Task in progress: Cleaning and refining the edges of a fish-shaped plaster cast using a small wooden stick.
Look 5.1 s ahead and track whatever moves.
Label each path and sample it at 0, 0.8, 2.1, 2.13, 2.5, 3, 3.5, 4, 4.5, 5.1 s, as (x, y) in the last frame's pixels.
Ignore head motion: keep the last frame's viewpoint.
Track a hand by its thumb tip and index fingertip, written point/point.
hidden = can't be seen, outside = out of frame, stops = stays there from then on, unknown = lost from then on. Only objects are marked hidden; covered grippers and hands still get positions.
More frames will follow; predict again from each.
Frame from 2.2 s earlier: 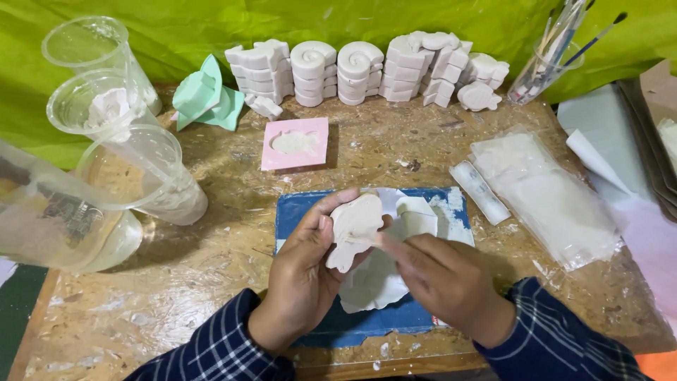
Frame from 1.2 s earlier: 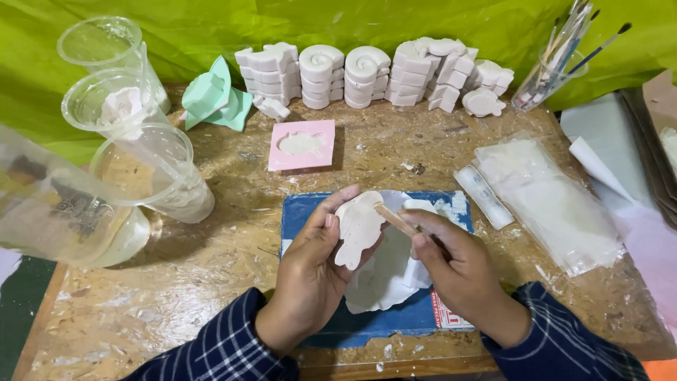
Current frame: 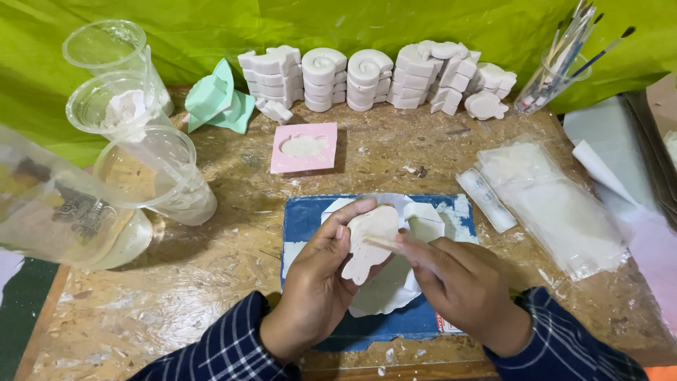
white fish-shaped plaster cast: (370, 239) (366, 235) (357, 228) (357, 228) (353, 225) (348, 222) (348, 221) (351, 221) stops
small wooden stick: (384, 243) (382, 245) (363, 263) (359, 263) (379, 234) (374, 248) (377, 242) (371, 246) (365, 263) (361, 269)
left hand: (345, 227)/(375, 203) (340, 223)/(369, 199) (332, 221)/(356, 191) (331, 220)/(357, 192) (325, 214)/(352, 187) (319, 210)/(346, 186) (318, 210)/(345, 185) (325, 212)/(349, 186) stops
right hand: (419, 253)/(398, 241) (410, 266)/(404, 244) (389, 281)/(379, 258) (393, 274)/(385, 252) (405, 258)/(401, 235) (399, 266)/(391, 247) (402, 263)/(393, 243) (398, 261)/(389, 244) (395, 272)/(382, 260) (396, 275)/(382, 265)

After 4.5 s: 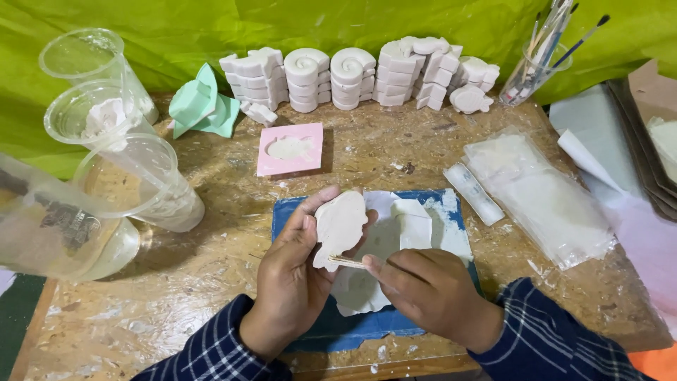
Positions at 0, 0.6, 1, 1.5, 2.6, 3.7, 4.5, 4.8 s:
white fish-shaped plaster cast: (340, 226) (337, 225) (345, 231) (345, 234) (357, 240) (359, 239) (358, 233) (374, 245)
small wooden stick: (352, 262) (349, 269) (354, 262) (344, 275) (376, 224) (385, 211) (422, 211) (400, 216)
left hand: (310, 218)/(338, 192) (307, 219)/(336, 190) (316, 223)/(343, 193) (317, 226)/(344, 195) (331, 228)/(360, 203) (331, 227)/(359, 202) (347, 241)/(342, 186) (387, 278)/(366, 209)
right hand: (384, 270)/(368, 258) (384, 272)/(368, 263) (389, 268)/(372, 258) (382, 282)/(362, 273) (403, 243)/(395, 226) (407, 236)/(402, 220) (430, 236)/(429, 204) (423, 235)/(418, 212)

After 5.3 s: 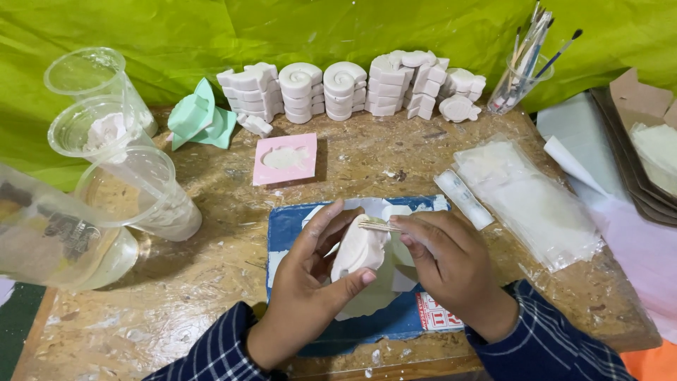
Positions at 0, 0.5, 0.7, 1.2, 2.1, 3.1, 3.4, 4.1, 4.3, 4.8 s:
white fish-shaped plaster cast: (359, 249) (353, 242) (348, 237) (353, 241) (349, 233) (344, 224) (343, 224) (347, 232) stops
small wooden stick: (380, 225) (375, 233) (379, 238) (383, 220) (375, 230) (370, 236) (364, 242) (370, 237) (363, 252) (360, 251)
left hand: (370, 276)/(340, 203) (361, 268)/(336, 203) (357, 263)/(332, 199) (355, 264)/(347, 213) (350, 254)/(344, 205) (345, 248)/(345, 201) (340, 242)/(342, 198) (337, 241)/(346, 201) stops
right hand: (406, 237)/(397, 219) (405, 240)/(393, 223) (406, 243)/(393, 229) (404, 238)/(397, 214) (396, 245)/(389, 224) (395, 244)/(384, 230) (393, 253)/(379, 234) (401, 243)/(386, 231) (395, 252)/(378, 241) (389, 256)/(376, 241)

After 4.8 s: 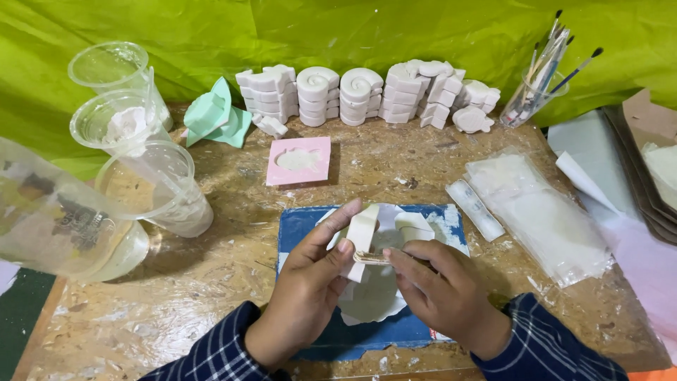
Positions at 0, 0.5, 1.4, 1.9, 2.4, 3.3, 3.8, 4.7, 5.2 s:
white fish-shaped plaster cast: (361, 239) (362, 241) (356, 236) (353, 233) (352, 234) (388, 263) (386, 257) (375, 248) (371, 245)
small wooden stick: (373, 258) (372, 265) (370, 260) (368, 265) (368, 286) (432, 274) (399, 246) (397, 244) (393, 251)
left hand: (349, 243)/(359, 203) (347, 245)/(359, 203) (336, 236)/(350, 199) (337, 234)/(348, 195) (340, 235)/(347, 195) (398, 302)/(395, 238) (393, 287)/(394, 230) (382, 268)/(386, 222) (379, 264)/(382, 219)
right hand: (402, 264)/(390, 249) (403, 264)/(389, 254) (398, 267)/(385, 251) (396, 271)/(384, 256) (393, 283)/(381, 272) (410, 283)/(401, 255) (418, 259)/(405, 239) (416, 257)/(407, 233) (410, 265)/(401, 242)

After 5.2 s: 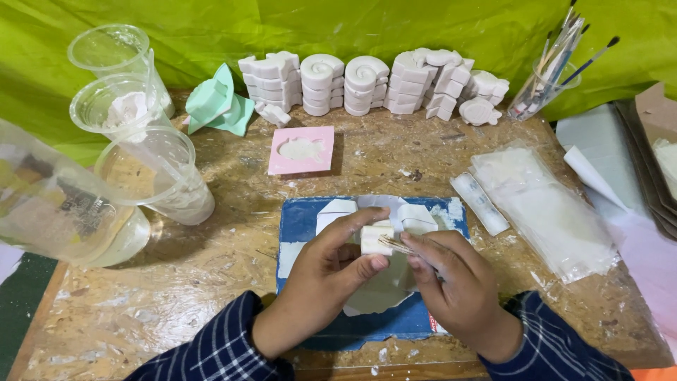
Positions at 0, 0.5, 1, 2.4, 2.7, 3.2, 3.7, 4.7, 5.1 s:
small wooden stick: (398, 246) (397, 243) (397, 245) (391, 234) (390, 234) (389, 245) (397, 231) (390, 241) (391, 241)
left hand: (384, 259)/(388, 213) (380, 254)/(391, 230) (377, 253)/(387, 231) (393, 281)/(370, 190) (394, 279)/(365, 188) (393, 271)/(363, 186) (392, 281)/(369, 189) (382, 266)/(374, 187) (382, 265)/(371, 184)

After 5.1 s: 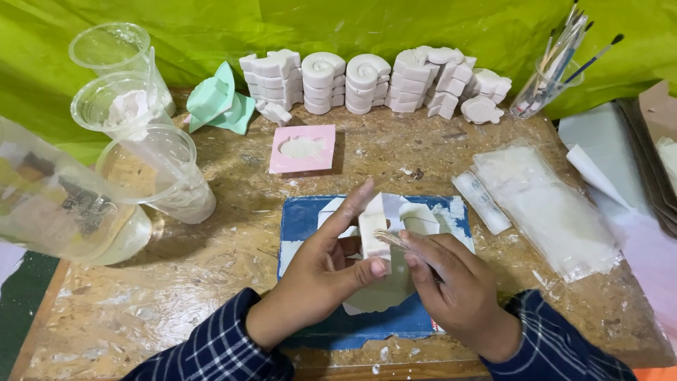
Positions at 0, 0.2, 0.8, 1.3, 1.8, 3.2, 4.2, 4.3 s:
small wooden stick: (394, 240) (395, 244) (396, 247) (398, 248) (396, 248) (418, 210) (414, 210) (412, 211)
left hand: (385, 264)/(373, 183) (384, 261)/(372, 181) (378, 263)/(387, 210) (364, 254)/(380, 202) (363, 246)/(383, 201) (348, 238)/(375, 192) (350, 239)/(383, 203) (347, 238)/(383, 201)
right hand: (412, 260)/(406, 233) (413, 264)/(408, 236) (416, 261)/(414, 243) (415, 268)/(415, 244) (416, 263)/(409, 244) (428, 235)/(426, 204) (430, 231)/(425, 212) (427, 232)/(422, 219)

